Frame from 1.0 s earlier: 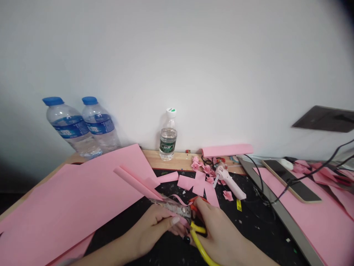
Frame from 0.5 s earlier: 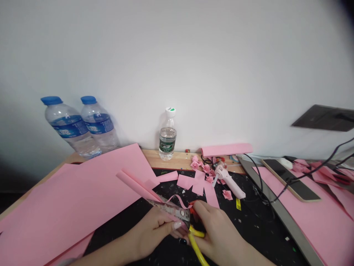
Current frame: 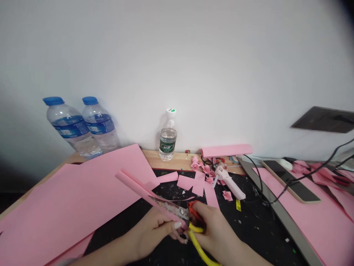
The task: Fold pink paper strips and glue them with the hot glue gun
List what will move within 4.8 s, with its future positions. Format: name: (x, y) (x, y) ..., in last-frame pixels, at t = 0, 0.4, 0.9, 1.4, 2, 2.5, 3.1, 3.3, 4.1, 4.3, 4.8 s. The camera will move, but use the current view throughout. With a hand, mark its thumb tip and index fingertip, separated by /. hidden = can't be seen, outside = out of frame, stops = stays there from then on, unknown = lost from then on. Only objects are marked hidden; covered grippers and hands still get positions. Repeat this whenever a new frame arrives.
scissors with red and yellow handles: (189, 219) (188, 218) (186, 213) (187, 211) (190, 209) (192, 209) (193, 212) (193, 211) (193, 218) (192, 219) (189, 220)
long folded pink paper strip: (152, 198) (153, 196) (154, 192) (156, 191) (159, 190) (165, 196) (168, 199) (170, 203) (178, 218) (178, 220) (179, 222)
left hand: (184, 223)/(191, 232) (183, 218)/(182, 238) (183, 214)/(178, 235) (182, 213)/(178, 233) (161, 189)/(164, 198) (168, 194)/(167, 206) (170, 198)/(171, 208) (173, 201)/(174, 212) (180, 215)/(189, 227) (180, 217)/(190, 229) (184, 223)/(195, 233)
right hand: (187, 232)/(197, 226) (185, 231)/(194, 223) (189, 231)/(193, 223) (188, 231)/(187, 221) (190, 224)/(188, 215) (196, 221)/(196, 214) (195, 225)/(202, 219) (194, 230)/(199, 215) (189, 239)/(200, 224) (188, 239)/(200, 224) (183, 242)/(196, 225)

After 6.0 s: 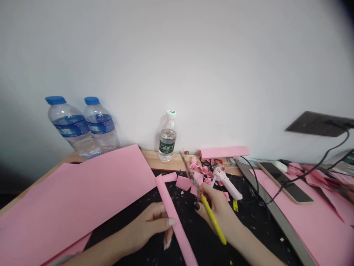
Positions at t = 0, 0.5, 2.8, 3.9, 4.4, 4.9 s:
scissors with red and yellow handles: (201, 194) (213, 187) (201, 207) (203, 196) (192, 216) (189, 223)
long folded pink paper strip: (176, 225) (167, 236) (142, 222) (152, 218) (181, 226) (180, 224)
left hand: (178, 221)/(177, 233) (177, 238)/(171, 247) (169, 197)/(167, 207) (167, 187)/(169, 198) (180, 206)/(177, 218) (179, 209)/(177, 215)
right hand: (188, 206)/(202, 205) (193, 197)/(201, 197) (198, 227)/(203, 221) (195, 210)/(203, 211) (189, 234)/(196, 227) (190, 242)/(195, 235)

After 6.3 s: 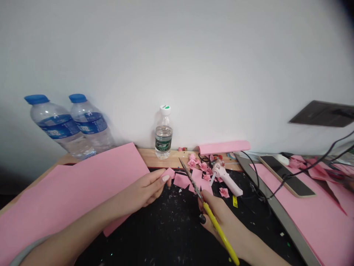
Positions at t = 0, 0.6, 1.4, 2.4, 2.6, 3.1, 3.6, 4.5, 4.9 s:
scissors with red and yellow handles: (202, 199) (203, 205) (202, 208) (202, 208) (202, 207) (202, 206) (202, 206) (212, 194) (221, 188)
long folded pink paper strip: (138, 204) (177, 178) (179, 179) (179, 179) (179, 179) (179, 179) (179, 179) (182, 185) (180, 174)
left hand: (169, 173)/(168, 187) (180, 178)/(175, 194) (183, 177)/(177, 195) (182, 180)/(177, 196) (183, 180)/(176, 195) (182, 180)/(175, 194) (183, 178)/(176, 192) (180, 162)/(179, 170) (172, 154)/(173, 158)
right hand: (192, 220)/(201, 212) (199, 228)/(196, 215) (199, 231)/(188, 207) (196, 218)/(199, 224) (196, 216)/(199, 224) (194, 217)/(198, 225) (193, 216)/(204, 224) (194, 218)/(200, 208) (202, 195)/(214, 200)

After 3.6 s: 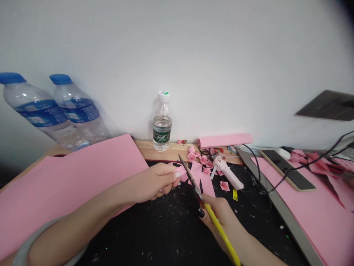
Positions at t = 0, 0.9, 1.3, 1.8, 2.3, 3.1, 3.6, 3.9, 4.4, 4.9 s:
scissors with red and yellow handles: (203, 200) (214, 188) (223, 182) (238, 186) (220, 196) (207, 200) (208, 199) (210, 201) (210, 201) (211, 197)
long folded pink paper strip: (179, 172) (182, 179) (180, 167) (181, 174) (190, 186) (185, 173) (186, 174) (187, 174) (186, 174) (185, 171)
left hand: (183, 172)/(175, 185) (180, 154)/(179, 163) (171, 146)/(172, 150) (162, 171)/(158, 174) (188, 187)/(182, 205) (183, 170)/(179, 189) (184, 170)/(181, 190) (185, 171)/(179, 192) (186, 170)/(178, 192) (185, 167)/(178, 188)
right hand: (193, 211)/(205, 219) (194, 212)/(200, 202) (203, 189)/(216, 194) (216, 180)/(225, 189) (204, 207)/(215, 204) (201, 209)/(212, 205) (202, 209)/(214, 206) (201, 207)/(216, 207) (199, 206)/(214, 211) (200, 206)/(209, 203)

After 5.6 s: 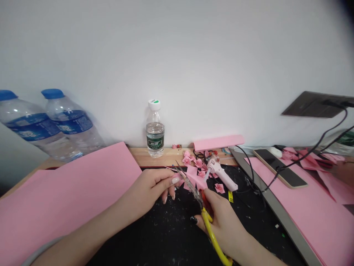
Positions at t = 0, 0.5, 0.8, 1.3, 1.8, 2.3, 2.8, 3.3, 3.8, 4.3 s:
scissors with red and yellow handles: (201, 205) (204, 205) (204, 205) (205, 205) (211, 195) (207, 198) (216, 201) (212, 195) (204, 187) (198, 189)
long folded pink paper strip: (175, 177) (175, 176) (175, 175) (175, 175) (149, 197) (161, 213) (189, 198) (184, 192) (166, 198) (175, 196)
left hand: (179, 177)/(175, 196) (178, 178)/(177, 196) (179, 178)/(177, 196) (180, 178)/(177, 195) (179, 171)/(174, 193) (166, 157)/(169, 167) (172, 169)/(171, 173) (180, 181)/(183, 190) (169, 175)/(169, 181) (179, 181)/(177, 181)
right hand: (193, 216)/(204, 210) (195, 214)/(206, 212) (195, 213)/(206, 212) (196, 212)/(206, 213) (195, 208)/(207, 203) (197, 206)/(205, 203) (194, 201)/(203, 202) (196, 201)/(203, 200) (203, 191)/(204, 186) (193, 215)/(186, 202)

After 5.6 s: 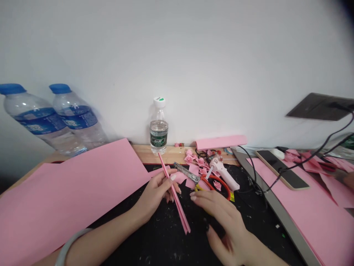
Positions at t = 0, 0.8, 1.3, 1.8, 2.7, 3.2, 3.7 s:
long folded pink paper strip: (175, 194) (165, 197) (167, 198) (168, 197) stops
pale pink hot glue gun: (222, 171) (221, 169) (237, 161) (215, 177) (210, 181) (209, 182) (206, 185)
left hand: (176, 175)/(177, 171) (174, 174)/(173, 199) (176, 177)/(181, 187) (176, 179)/(178, 169) (179, 180)/(180, 169) stops
right hand: (207, 229)/(194, 204) (223, 173)/(225, 166) (228, 171)/(230, 180) (212, 186)/(209, 186) (206, 189)/(208, 201) (204, 190)/(209, 203) (203, 196)/(210, 208)

